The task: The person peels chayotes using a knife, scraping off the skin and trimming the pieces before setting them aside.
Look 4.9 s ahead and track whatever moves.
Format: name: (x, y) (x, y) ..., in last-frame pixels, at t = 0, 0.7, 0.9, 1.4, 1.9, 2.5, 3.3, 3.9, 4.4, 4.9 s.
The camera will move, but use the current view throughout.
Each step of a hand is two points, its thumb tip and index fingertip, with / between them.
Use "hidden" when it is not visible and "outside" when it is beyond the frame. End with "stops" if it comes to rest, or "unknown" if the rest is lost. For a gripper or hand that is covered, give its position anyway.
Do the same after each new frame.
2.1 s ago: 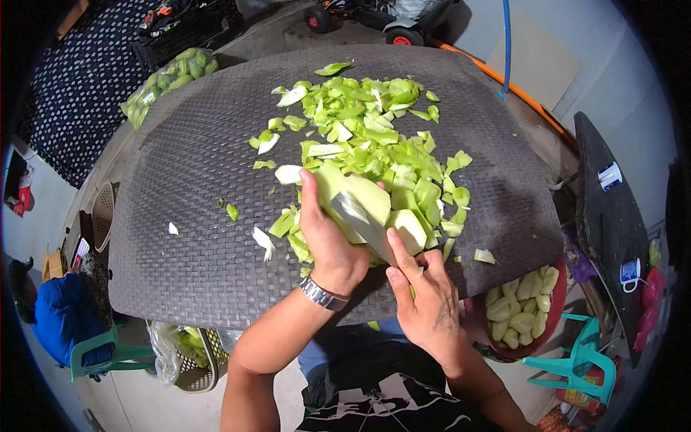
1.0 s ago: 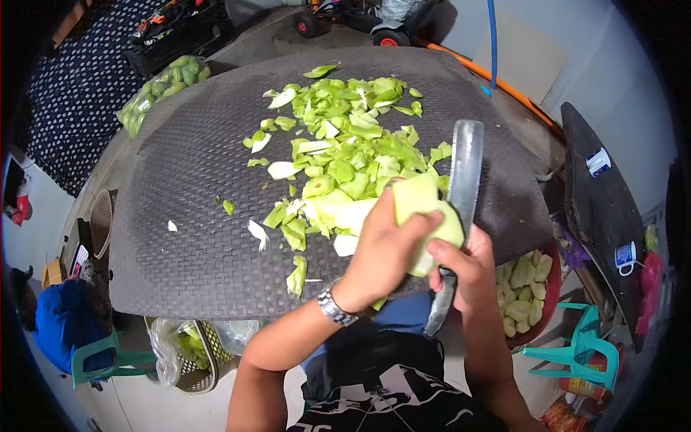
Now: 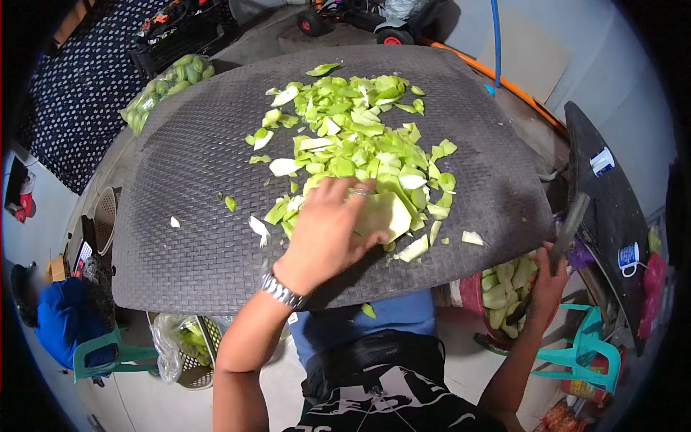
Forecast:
large knife with black handle: (559, 248) (390, 253) (400, 216) (395, 182) (401, 210) (406, 279) (413, 279) (396, 278) (403, 291) (383, 281)
peeled chayote half: (380, 216) (394, 223) (400, 244) (383, 228) (342, 212) (340, 216) (361, 230) (355, 223) (315, 212) (340, 215)
left hand: (377, 233)/(372, 184) (395, 254)/(383, 205) (404, 267)/(394, 220) (390, 228)/(387, 214) (305, 189)/(343, 177) (310, 191)/(340, 177) (347, 194)/(376, 198) (325, 202)/(359, 196) (284, 196)/(306, 176) (297, 196)/(338, 177)
right hand: (544, 249)/(547, 246) (383, 275)/(417, 210) (397, 234)/(418, 210) (411, 182)/(411, 198) (395, 222)/(393, 228) (413, 298)/(414, 259) (421, 292)/(413, 254) (401, 296)/(398, 256) (414, 307)/(401, 273) (393, 314)/(386, 279)

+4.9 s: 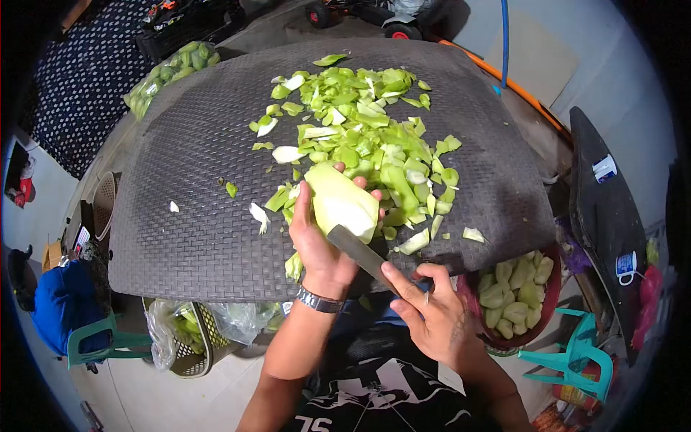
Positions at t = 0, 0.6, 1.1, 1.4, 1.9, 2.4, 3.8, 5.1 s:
large knife with black handle: (383, 272) (383, 268) (379, 277) (373, 266) (375, 254) (413, 215) (415, 268) (404, 262)
peeled chayote half: (342, 204) (348, 206) (342, 207) (354, 217) (357, 227) (340, 197) (338, 195) (370, 208)
left hand: (300, 183)/(342, 166) (305, 193)/(342, 176) (296, 193)/(335, 174) (309, 207)/(345, 186) (311, 220)/(340, 196) (304, 168)/(335, 164) (301, 170)/(333, 162) (341, 179)/(378, 179)
right hand: (393, 306)/(387, 270) (396, 295)/(388, 263) (389, 302)/(383, 268) (385, 292)/(381, 259) (385, 277)/(393, 246) (415, 233)/(406, 237) (426, 283)/(424, 248) (409, 277)/(406, 248)

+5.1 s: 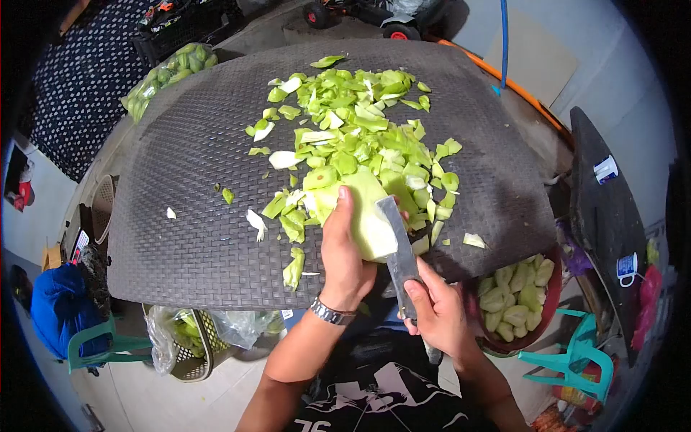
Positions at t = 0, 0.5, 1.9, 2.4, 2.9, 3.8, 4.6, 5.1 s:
large knife with black handle: (403, 270) (404, 260) (451, 230) (559, 247) (555, 305) (560, 295) (390, 152) (224, 107)
peeled chayote half: (368, 216) (366, 215) (369, 218) (530, 232) (531, 298) (531, 298) hidden hidden
left hand: (338, 188)/(377, 187) (344, 180)/(376, 186) (334, 190)/(368, 191) (343, 195)/(342, 165) (311, 199)/(301, 148) (286, 180)/(291, 144) (241, 144)/(344, 148) (254, 136)/(261, 144)
right hand: (409, 285)/(405, 256) (407, 275)/(408, 252) (424, 251)/(428, 234) (539, 246)/(541, 242) (534, 307)/(548, 309) (546, 294)/(554, 296) (389, 125)/(383, 122) (433, 264)/(478, 200)

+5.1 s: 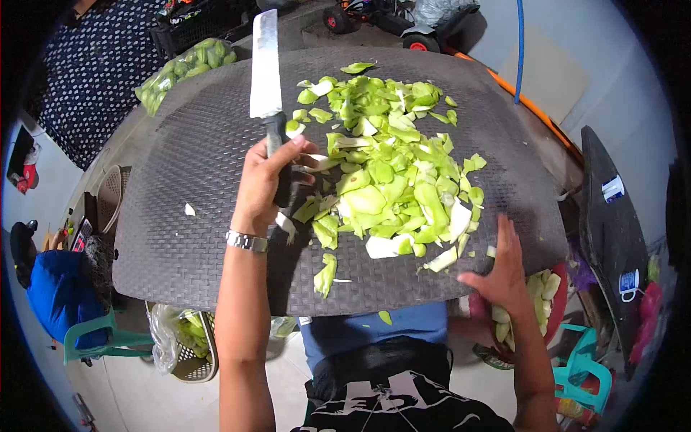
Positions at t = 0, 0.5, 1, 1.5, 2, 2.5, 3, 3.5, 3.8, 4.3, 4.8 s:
large knife with black handle: (268, 103) (250, 106) (220, 117) (237, 110) (237, 109) (241, 110) (242, 110) (460, 152) (475, 194) (470, 192) (468, 191)
pile of chayote peels: (389, 162) (369, 152) (302, 114) (337, 112) (328, 99) (324, 103) (329, 100) (320, 110) stops
left hand: (298, 137)/(303, 145) (281, 131)/(285, 138) (258, 129)/(258, 141) (277, 130)/(276, 143) (280, 132)/(275, 145) (283, 135)/(279, 146) (265, 124)/(277, 150) (377, 316)/(367, 305) (263, 309)/(271, 310) (274, 313)/(271, 314) (282, 322)/(278, 324)
right hand: (459, 275)/(504, 215) (353, 225)/(389, 153) (306, 132)/(318, 107) (421, 238)/(471, 185) (327, 111)/(357, 91) (334, 315)/(305, 277) (294, 143)/(297, 142) (452, 165)/(441, 180) (469, 209)/(468, 224) (464, 207)/(462, 223) (463, 208)/(461, 225)

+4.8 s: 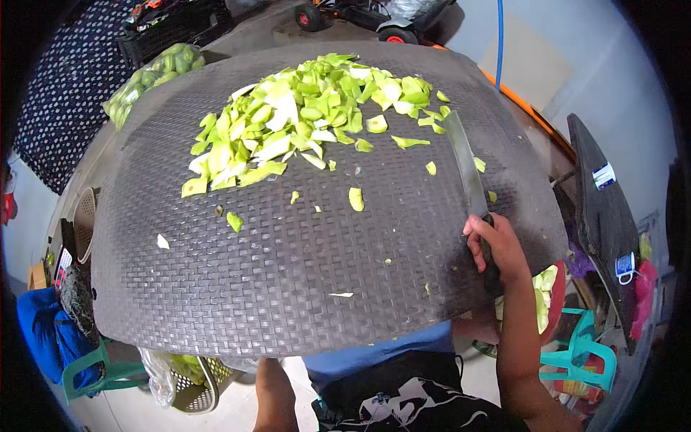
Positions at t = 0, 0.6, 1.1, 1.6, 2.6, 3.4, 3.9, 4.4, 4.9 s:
large knife with black handle: (476, 198) (473, 196) (476, 197) (495, 168) (376, 184) (373, 195) (409, 134) (413, 148) (429, 139)
whole green chayote: hidden hidden hidden (182, 392) (342, 170) (346, 177) (361, 200) (353, 163) (377, 190)
left hand: (278, 342)/(274, 344) (284, 347)/(279, 348) (248, 349)/(241, 345) (186, 422)/(179, 387) (356, 214)/(324, 157) (359, 222)/(336, 163) (361, 218)/(347, 162) (334, 146)/(344, 138) (400, 232)/(366, 157)
right hand: (472, 218)/(470, 235) (469, 217)/(468, 234) (472, 217)/(470, 234) (478, 196)/(477, 203) (374, 212)/(383, 122) (383, 219)/(378, 140) (432, 123)/(384, 160) (392, 190)/(378, 175) (412, 156)/(396, 175)

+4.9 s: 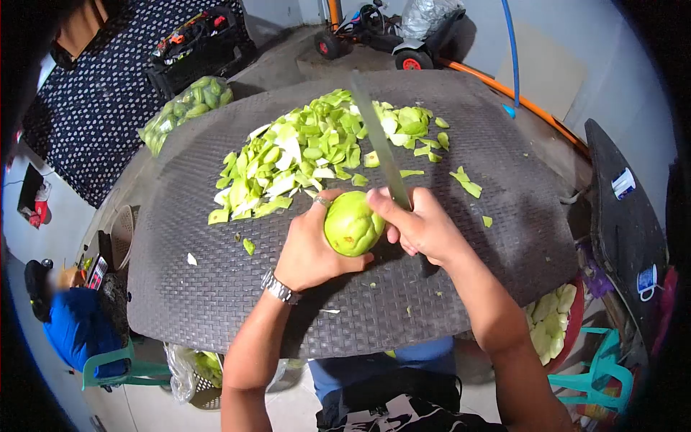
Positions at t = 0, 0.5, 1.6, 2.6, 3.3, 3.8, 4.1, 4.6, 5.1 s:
large knife with black handle: (393, 178) (342, 242) (361, 171) (344, 226) (349, 199) (342, 250) (335, 248) (364, 186) (346, 235)
whole green chayote: (353, 224) (337, 211) (329, 220) (345, 244) (322, 230) (332, 222) (339, 228) (345, 236) (337, 229)
left hand: (372, 260)/(345, 196) (356, 235)/(323, 196) (334, 237)/(337, 195) (353, 280)/(359, 234) (284, 212)/(339, 205) (297, 212)/(346, 204) (314, 216)/(357, 224) (332, 235)/(350, 203) (313, 216)/(351, 217)
right hand: (368, 197)/(370, 211) (337, 269)/(362, 176) (375, 190)/(389, 177) (353, 243)/(359, 214) (358, 224)/(378, 162) (343, 276)/(360, 180) (347, 269)/(362, 189) (375, 191)/(388, 181) (347, 262)/(356, 186)

